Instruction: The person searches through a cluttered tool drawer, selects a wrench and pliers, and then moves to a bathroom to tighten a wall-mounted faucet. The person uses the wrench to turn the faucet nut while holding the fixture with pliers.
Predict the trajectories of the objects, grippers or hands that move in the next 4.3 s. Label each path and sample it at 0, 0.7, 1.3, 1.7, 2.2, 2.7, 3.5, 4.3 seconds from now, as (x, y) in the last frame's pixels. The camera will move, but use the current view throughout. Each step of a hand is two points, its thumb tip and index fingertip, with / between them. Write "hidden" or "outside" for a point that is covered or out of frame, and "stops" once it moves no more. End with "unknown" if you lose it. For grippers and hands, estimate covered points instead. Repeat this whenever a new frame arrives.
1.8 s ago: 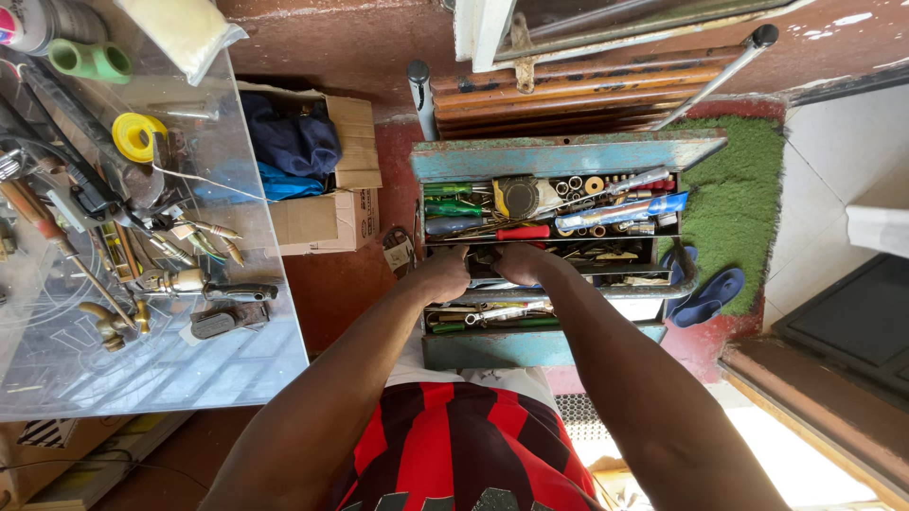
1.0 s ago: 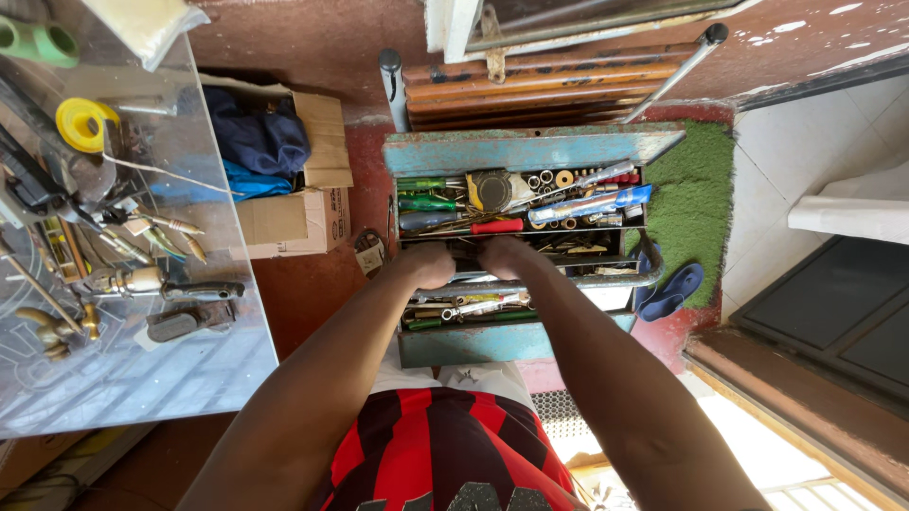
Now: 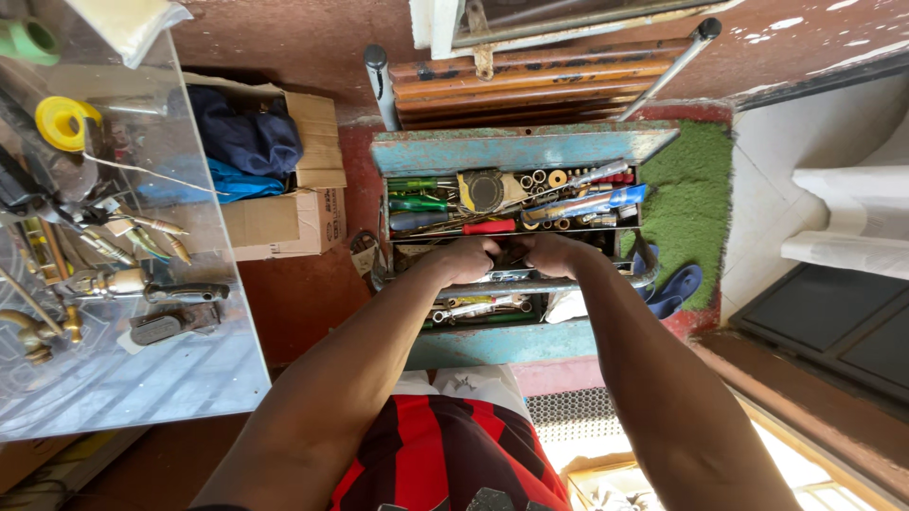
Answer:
small dark metal fitting: hidden (510, 251) (463, 256) (13, 257) (28, 252) hidden hidden hidden
left hand: (482, 265)/(497, 260) (491, 272)/(489, 255) (474, 276)/(467, 239) (57, 240)/(35, 226) outside (435, 270)/(447, 263) (506, 267)/(496, 269) (521, 261)/(518, 267)
right hand: (529, 261)/(510, 248) (520, 257)/(512, 245) (493, 260)/(489, 256) (325, 273)/(321, 247) (401, 237)/(402, 222) (544, 248)/(537, 242) (581, 255)/(574, 255) (572, 250)/(560, 239)

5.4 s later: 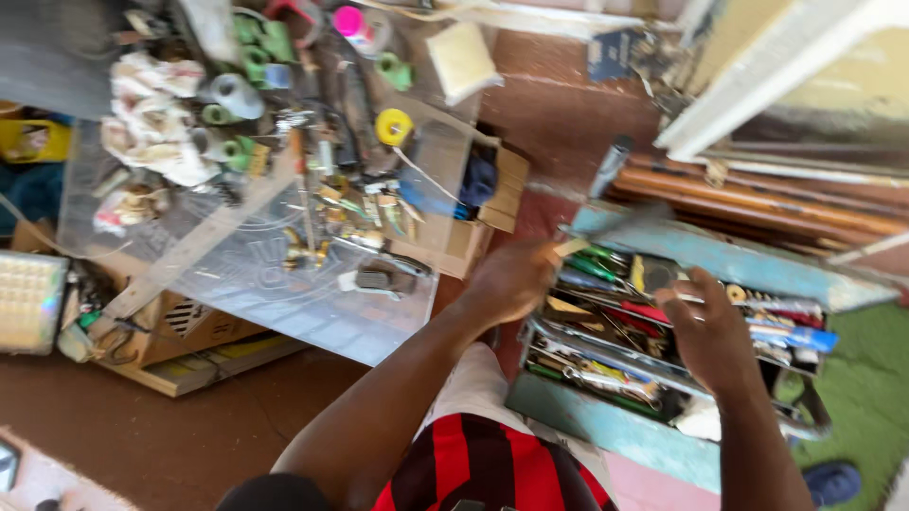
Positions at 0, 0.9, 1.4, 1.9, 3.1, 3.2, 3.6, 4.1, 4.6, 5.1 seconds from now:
thick black-handled tool with metal shaft: (604, 230) (360, 137) stops
thin black-handled pliers: hidden hidden hidden hidden hidden hidden (703, 361) (720, 361) (669, 328) (399, 225)
left hand: (545, 271)/(551, 267) (469, 258)/(481, 237) (602, 334)/(592, 337) (669, 352)/(675, 333) (670, 368)/(663, 371) (665, 368)/(657, 370) (695, 370)/(701, 371) (700, 355)/(711, 351) (632, 295)/(645, 304) (328, 218)/(315, 186)
right hand: (665, 294)/(693, 266) (626, 319)/(625, 311) (701, 366)/(695, 357) (748, 383)/(734, 366) (725, 372)/(706, 357) (726, 376)/(707, 361) (731, 385)/(716, 360) (765, 374)/(751, 366) (717, 362)/(723, 344) (417, 248)/(424, 241)

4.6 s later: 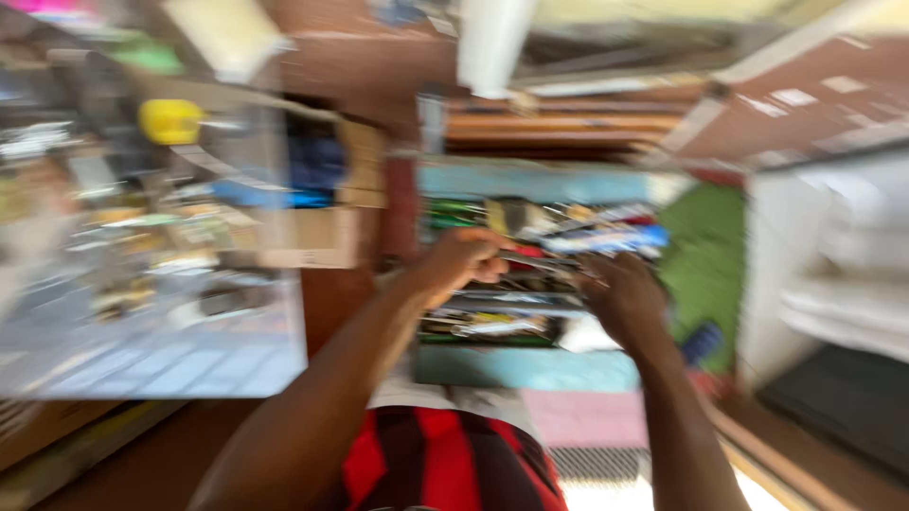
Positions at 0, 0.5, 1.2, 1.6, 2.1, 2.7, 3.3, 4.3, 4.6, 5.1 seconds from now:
thin black-handled pliers: (540, 263) (238, 231) (185, 221) stops
left hand: (496, 241)/(512, 246) (129, 246)/(98, 212) (364, 273)/(379, 255) (510, 287)/(498, 298) (532, 286)/(514, 297) (498, 290)/(493, 298) (497, 284)/(499, 281) (469, 284)/(467, 287) (465, 279)/(473, 268) (477, 288)/(494, 268)
right hand: (580, 283)/(583, 264) (259, 252)/(269, 242) (514, 262)/(520, 255) (624, 290)/(610, 282) (599, 289)/(591, 288) (556, 283)/(540, 284) (533, 288)/(539, 295) (513, 278)/(516, 274) (507, 283)/(503, 280) (499, 284)/(501, 275)

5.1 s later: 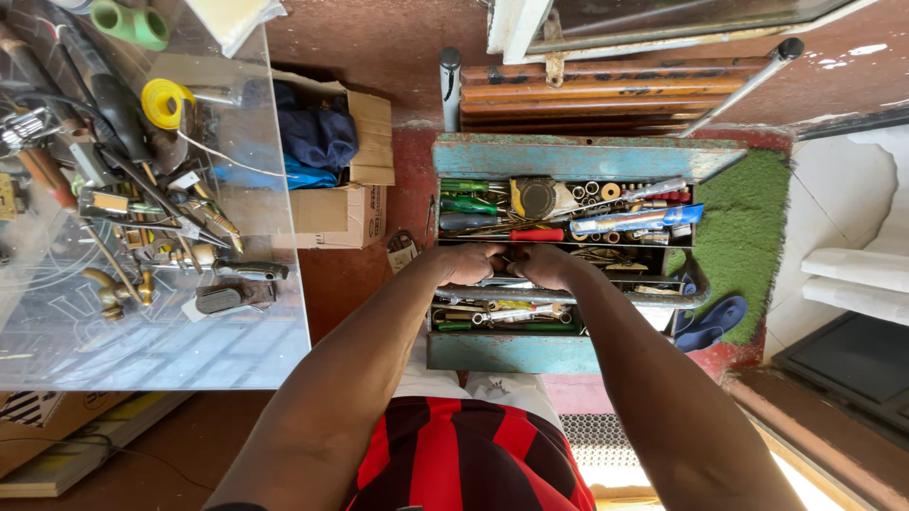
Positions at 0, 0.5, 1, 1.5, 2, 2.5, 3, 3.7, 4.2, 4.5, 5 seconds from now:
dark metal wrench: hidden hidden (514, 259) (375, 228) (257, 212) (138, 196) stops
left hand: (486, 274)/(502, 250) (466, 269)/(475, 247) (488, 270)/(493, 241) (332, 256)/(325, 209) (88, 203)/(73, 146) (337, 253)/(346, 226) (459, 270)/(465, 264) (471, 262)/(482, 251) (475, 268)/(479, 272) (467, 274)/(459, 278) (483, 261)/(499, 258)
right hand: (508, 269)/(510, 258) (514, 260)/(516, 267) (540, 278)/(534, 263) (368, 255)/(359, 228) (183, 237)/(161, 211) (552, 288)/(549, 279) (558, 274)/(554, 268) (542, 266)/(541, 257) (513, 264)/(512, 263) (526, 265)/(528, 267) (551, 261)/(551, 259)

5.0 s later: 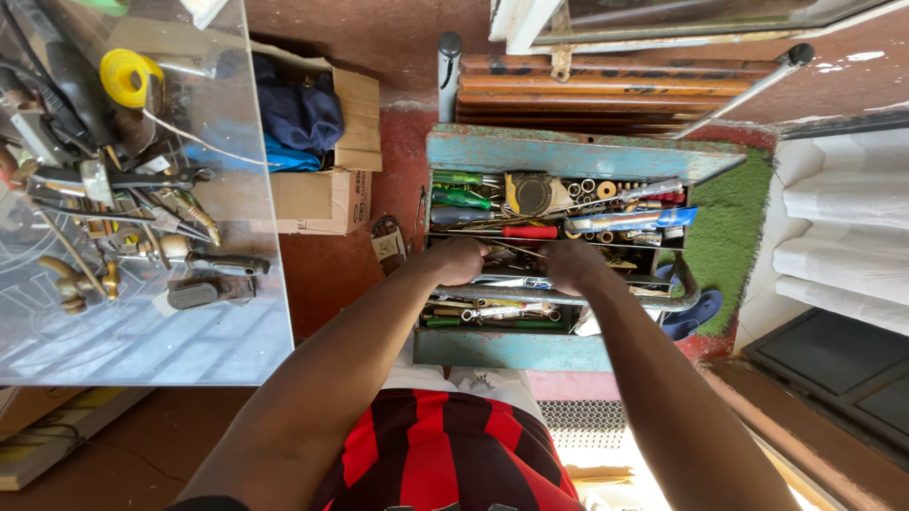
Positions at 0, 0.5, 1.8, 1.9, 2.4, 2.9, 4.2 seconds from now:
yellow-handled screwdriver: hidden (525, 226) (72, 141) stops
left hand: (474, 259)/(489, 255) (479, 260)/(500, 245) (151, 293)/(143, 261) (259, 288)/(267, 269) (437, 272)/(453, 260) (454, 268)/(449, 262) (503, 271)/(526, 256)
right hand: (543, 260)/(542, 257) (604, 250)/(597, 250) (288, 243)/(282, 230) (399, 246)/(395, 232) (530, 275)/(529, 281) (566, 266)/(561, 263) (594, 265)/(579, 249)

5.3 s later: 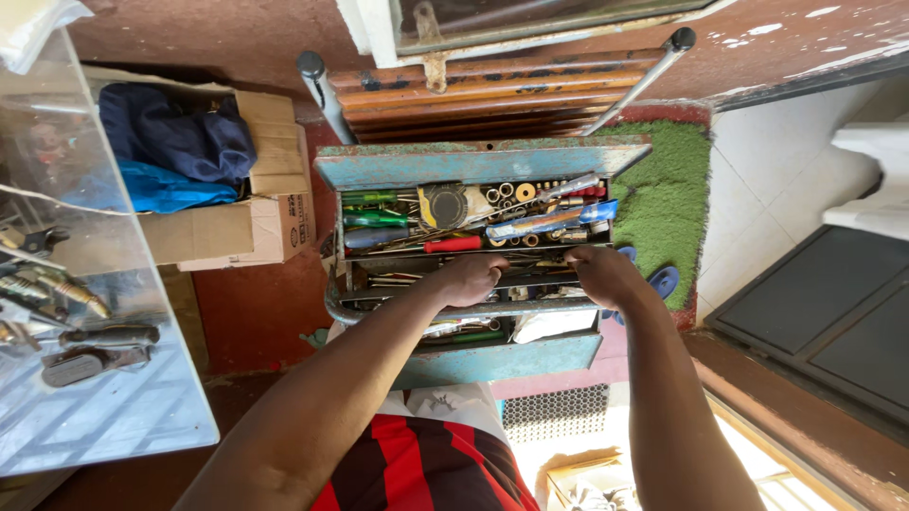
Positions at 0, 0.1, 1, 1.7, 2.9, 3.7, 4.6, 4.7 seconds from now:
flat steel tool with red handle: hidden hidden hidden hidden (437, 263) (412, 265) outside outside
left hand: (496, 268)/(505, 266) (506, 270)/(513, 265) (435, 283)/(451, 260) (376, 295)/(371, 295) (405, 276)/(412, 268) (379, 267)/(407, 250) outside outside
right hand: (579, 260)/(565, 255) (585, 258)/(572, 253) (486, 276)/(480, 259) (446, 277)/(455, 270) (447, 274)/(449, 271) (427, 291)/(436, 292) outside outside/(42, 268)

